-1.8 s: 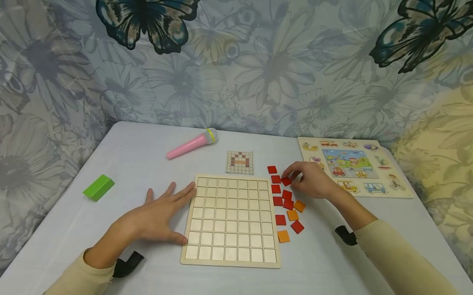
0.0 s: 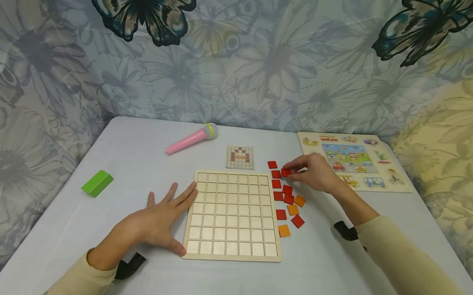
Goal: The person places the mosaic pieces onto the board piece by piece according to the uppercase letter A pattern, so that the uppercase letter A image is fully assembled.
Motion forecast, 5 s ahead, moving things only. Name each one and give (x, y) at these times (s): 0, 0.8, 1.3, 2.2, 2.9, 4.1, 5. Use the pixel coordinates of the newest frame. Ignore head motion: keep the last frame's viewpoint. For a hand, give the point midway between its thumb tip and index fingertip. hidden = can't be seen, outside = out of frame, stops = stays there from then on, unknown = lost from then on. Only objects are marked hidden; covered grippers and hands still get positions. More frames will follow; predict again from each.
red square mosaic tile: (286, 172) (272, 172) (264, 173) (242, 176) (233, 178) stops
right hand: (293, 173) (280, 173) (271, 174) (249, 178) (240, 180) (240, 181) (252, 169)

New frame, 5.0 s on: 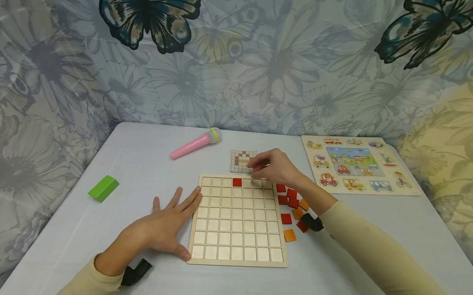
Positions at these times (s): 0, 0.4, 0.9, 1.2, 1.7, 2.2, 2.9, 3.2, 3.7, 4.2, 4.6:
red square mosaic tile: (277, 168) (277, 168) (277, 168) (275, 168) (276, 167) (276, 166) (274, 168) (270, 171) (263, 180) (255, 188) (250, 190)
right hand: (256, 173) (276, 165) (283, 167) (283, 168) (283, 167) (282, 167) (280, 169) (276, 172) (269, 181) (261, 190) (256, 192)

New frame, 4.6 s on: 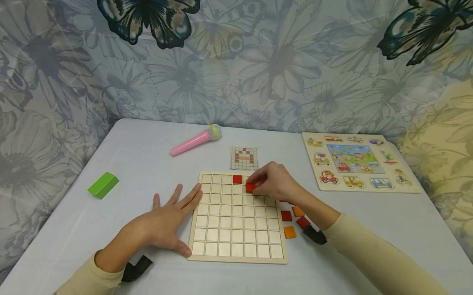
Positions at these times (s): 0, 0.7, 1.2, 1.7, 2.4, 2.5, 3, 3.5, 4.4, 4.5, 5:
red square mosaic tile: (281, 176) (281, 176) (281, 176) (281, 176) (281, 176) (281, 176) (281, 176) (281, 175) (278, 173) (277, 173) (269, 176)
right hand: (257, 189) (255, 191) (254, 192) (260, 185) (281, 175) (284, 175) (288, 175) (288, 176) (285, 174) (285, 174) (275, 177)

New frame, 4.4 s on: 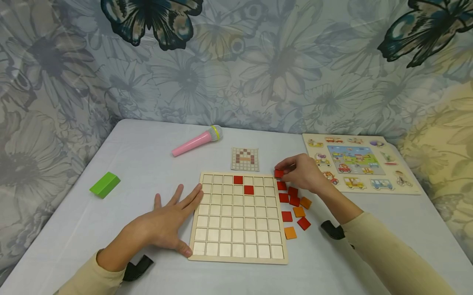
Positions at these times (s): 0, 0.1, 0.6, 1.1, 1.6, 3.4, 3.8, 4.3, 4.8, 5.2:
red square mosaic tile: (279, 174) (278, 174) (270, 176) (259, 180) (251, 182) (228, 189) stops
right hand: (286, 175) (285, 175) (276, 177) (266, 182) (257, 184) (234, 191) (235, 192) (237, 191) (247, 186) (263, 183)

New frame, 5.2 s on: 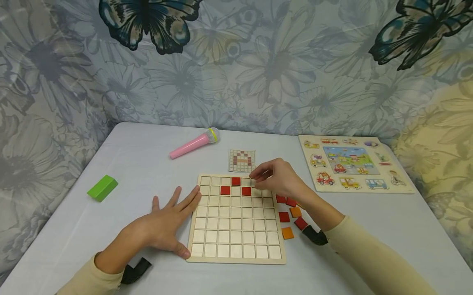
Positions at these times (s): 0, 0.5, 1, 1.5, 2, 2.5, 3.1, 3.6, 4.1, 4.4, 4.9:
red square mosaic tile: (278, 187) (278, 187) (278, 187) (278, 186) (279, 185) (281, 184) (280, 182) (278, 185) (272, 191) (270, 193) (264, 199)
right hand: (260, 183) (276, 182) (285, 184) (286, 187) (285, 186) (287, 184) (286, 183) (283, 186) (278, 193) (275, 196) (270, 201)

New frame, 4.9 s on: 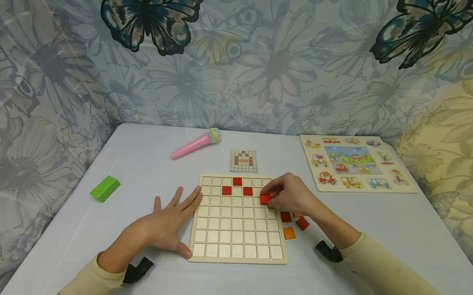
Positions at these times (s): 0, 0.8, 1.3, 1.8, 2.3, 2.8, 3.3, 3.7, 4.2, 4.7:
right hand: (271, 201) (268, 203) (266, 204) (266, 203) (265, 202) (274, 196) (286, 192) (287, 196) stops

